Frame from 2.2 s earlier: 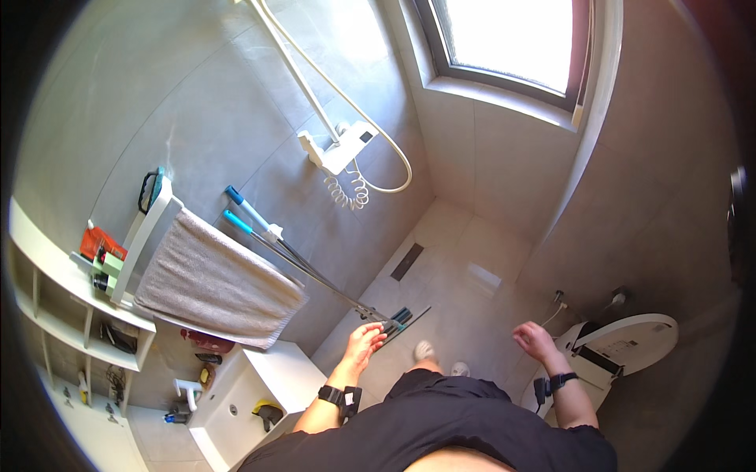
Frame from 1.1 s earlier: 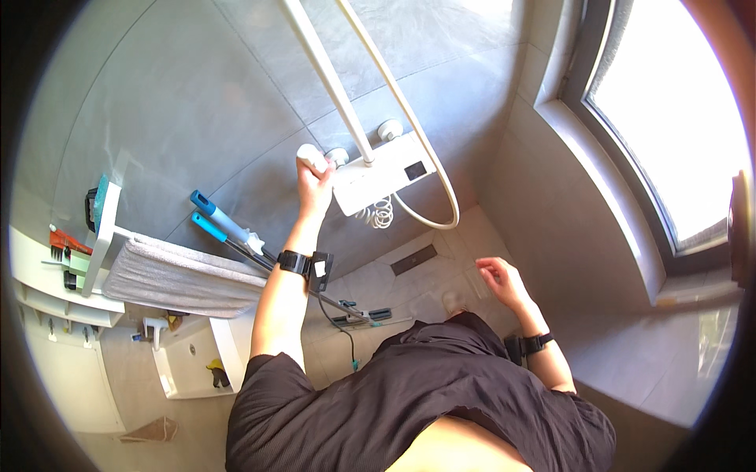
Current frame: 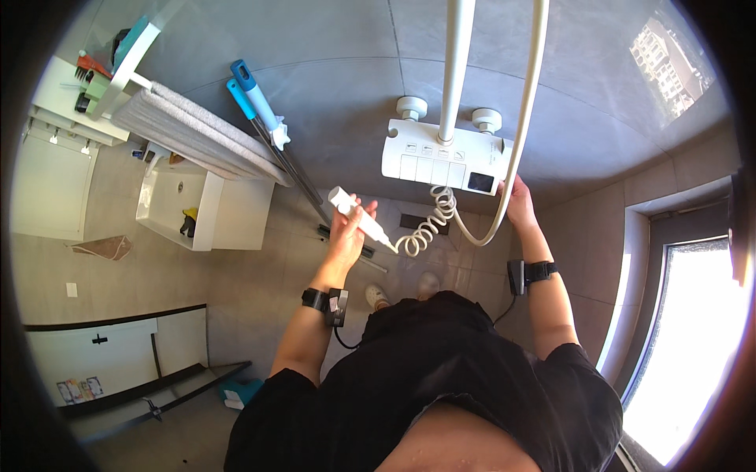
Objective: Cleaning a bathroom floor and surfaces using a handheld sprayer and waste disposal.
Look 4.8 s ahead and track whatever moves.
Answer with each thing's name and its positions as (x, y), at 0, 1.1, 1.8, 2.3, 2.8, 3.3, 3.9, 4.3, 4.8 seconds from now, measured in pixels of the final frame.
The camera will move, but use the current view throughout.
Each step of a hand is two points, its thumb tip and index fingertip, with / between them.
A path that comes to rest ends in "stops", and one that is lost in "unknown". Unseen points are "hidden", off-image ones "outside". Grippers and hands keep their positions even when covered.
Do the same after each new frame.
white bidet sprayer with coiled hose: (358, 216) (400, 233) (388, 248) (393, 242) (400, 242) (418, 248) (417, 245) (447, 236) (451, 247)
left hand: (354, 202)/(354, 189) (410, 212)/(406, 218) (403, 224)/(399, 232) (406, 215)/(404, 226) (413, 219)/(410, 228) (414, 227)/(432, 221) (410, 216)/(438, 228) (426, 184)/(431, 185) (426, 169)/(431, 175)
right hand: (497, 179)/(499, 161) (555, 246)/(549, 236) (431, 213)/(429, 173) (428, 218)/(430, 174) (434, 237)/(435, 199) (432, 227)/(415, 216) (417, 230)/(416, 220) (461, 216)/(438, 218) (454, 240)/(441, 230)

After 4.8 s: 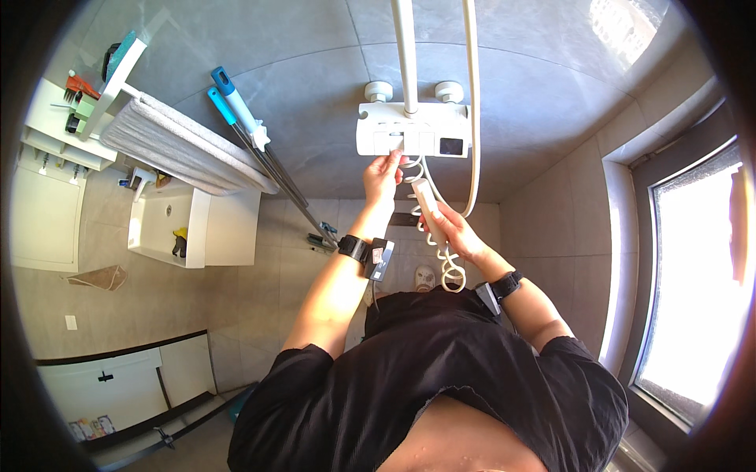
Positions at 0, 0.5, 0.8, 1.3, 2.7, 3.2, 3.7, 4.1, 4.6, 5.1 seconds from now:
white bidet sprayer with coiled hose: (429, 209) (423, 217) (424, 216) (323, 159) (349, 93) (353, 106) (358, 90) stops
white handheld shower head: hidden hidden hidden hidden hidden hidden hidden (547, 200) (525, 223) (514, 230)
left hand: (397, 149)/(403, 155) (401, 163)/(398, 149) (408, 176)/(413, 165) (337, 156)/(325, 150) (373, 107)/(351, 104) (377, 105)/(357, 104) (378, 101)/(359, 100) (394, 161)/(395, 164) (466, 143)/(465, 135) (428, 149)/(439, 152)
right hand: (434, 210)/(420, 205) (429, 216)/(414, 212) (432, 216)/(416, 206) (439, 224)/(435, 189) unknown

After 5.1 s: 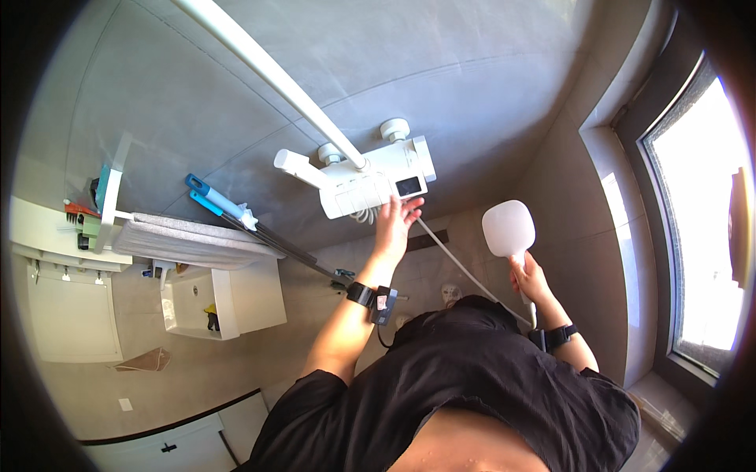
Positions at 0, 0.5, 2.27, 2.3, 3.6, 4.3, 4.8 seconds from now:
white handheld shower head: (509, 231) (519, 246) (268, 374) (267, 374) (261, 396) (301, 377) (321, 367)
left hand: (391, 188)/(405, 185) (388, 193)/(402, 190) (361, 448)/(364, 444) (362, 450)/(365, 446) outside (307, 467)/(318, 468) (295, 459)/(305, 453)
right hand: (512, 252)/(511, 259) (525, 262)/(515, 278) (267, 372)/(285, 371) (266, 373)/(284, 371) (259, 398)/(269, 398) (299, 381)/(309, 386) (321, 373)/(329, 376)

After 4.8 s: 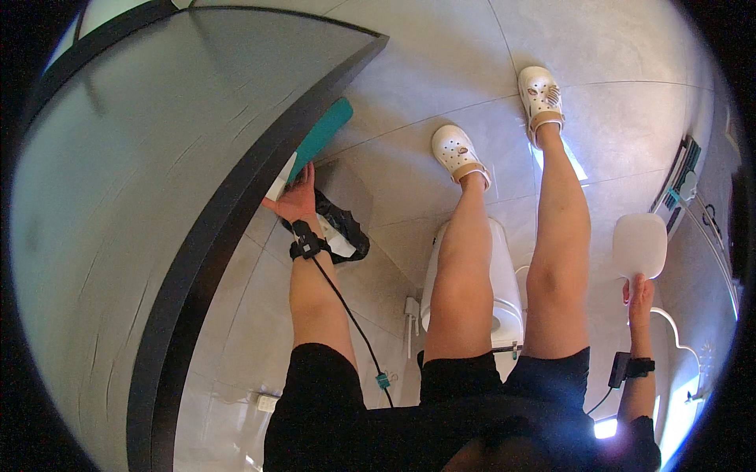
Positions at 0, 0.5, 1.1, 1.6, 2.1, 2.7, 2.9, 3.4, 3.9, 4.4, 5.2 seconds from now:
white handheld shower head: (639, 248) (646, 253) (644, 268) (642, 271) (649, 250) (676, 257) (646, 231) (648, 195) (721, 263) (668, 349) (655, 384)
teal plastic stool: (319, 137) (330, 130) (320, 157) (332, 151) (440, 132) outside (365, 17) (311, 74) (215, 68) (221, 67) (214, 114)
white toilet paper roll: (281, 178) (294, 171) (352, 126) (384, 155) (435, 124) outside (253, 53) (247, 147) (226, 160) (236, 137) (241, 120)
left hand: (255, 191)/(275, 162) (274, 166)/(252, 173) (340, 151)/(314, 124) (384, 181)/(373, 140) (458, 127)/(440, 112) outside (194, 58)/(235, 36) (192, 158)/(221, 123) (165, 187)/(176, 149) (182, 178)/(193, 143) (228, 120)/(197, 149)
right hand: (637, 272)/(628, 285) (642, 275)/(631, 288) (639, 289)/(629, 300) (635, 292)/(623, 296) (646, 277)/(634, 288) (645, 267)/(638, 277) (622, 259)/(623, 267) (655, 244)/(649, 268) (724, 294)/(716, 304) (673, 365)/(668, 368) (654, 394)/(650, 394)

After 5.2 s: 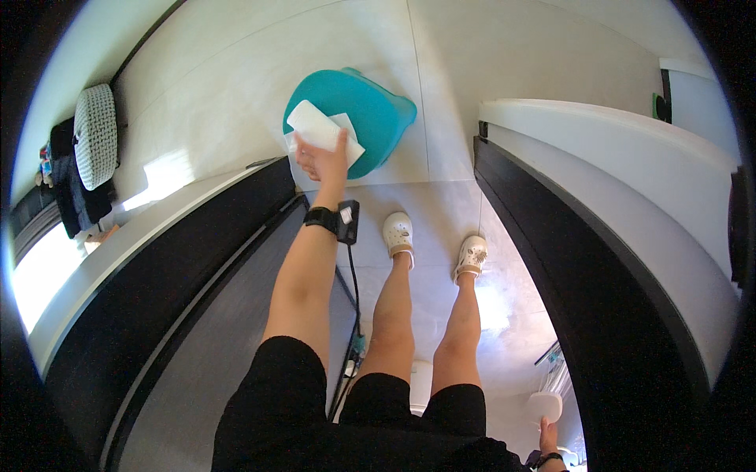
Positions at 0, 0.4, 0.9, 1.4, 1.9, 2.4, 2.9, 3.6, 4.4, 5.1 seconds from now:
white handheld shower head: (545, 409) (546, 409) (541, 417) (554, 405) (567, 403) (553, 418) (550, 432) (585, 412) (591, 420) (598, 415)
teal plastic stool: (346, 122) (342, 112) (274, 100) (266, 127) stops
white toilet paper roll: (323, 131) (233, 123) stops
left hand: (352, 134)/(307, 128) (358, 151)/(381, 132) (284, 126)/(294, 95) (381, 224)/(373, 203) (435, 372)/(433, 359) (392, 432)/(387, 424) (371, 458)/(366, 453) unknown
right hand: (546, 413)/(541, 419) (545, 417)/(543, 420) (540, 426)/(542, 424) (550, 409)/(548, 409) (566, 412)/(564, 402) (539, 426)/(548, 417) (539, 441)/(546, 432) (567, 424)/(571, 418) (576, 430)/(581, 422) (583, 421)/(584, 418)

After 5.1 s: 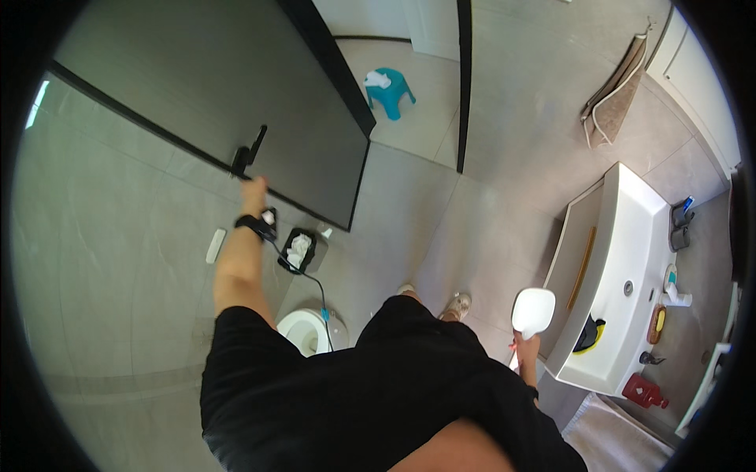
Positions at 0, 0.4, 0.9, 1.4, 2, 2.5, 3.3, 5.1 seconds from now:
white handheld shower head: (533, 313) (490, 324) (451, 321) (464, 352) (416, 317) (436, 326) (411, 328) (427, 327)
black-framed frosted glass door: (242, 88) (252, 114) (273, 141) (286, 152) (262, 158) (277, 172) stops
left hand: (240, 171)/(233, 171) (210, 129)/(199, 133) (223, 121)/(209, 125) (220, 123)/(206, 130) (209, 141)/(194, 142) (320, 362)/(325, 359) (331, 407)/(335, 404) (316, 260)/(320, 258)
right hand: (514, 319)/(515, 321) (473, 338)/(471, 337) (436, 343)/(436, 342) (449, 367)/(448, 366) (408, 343)/(407, 342) (425, 348)/(424, 347) (413, 351)/(414, 353) (413, 342)/(418, 341)

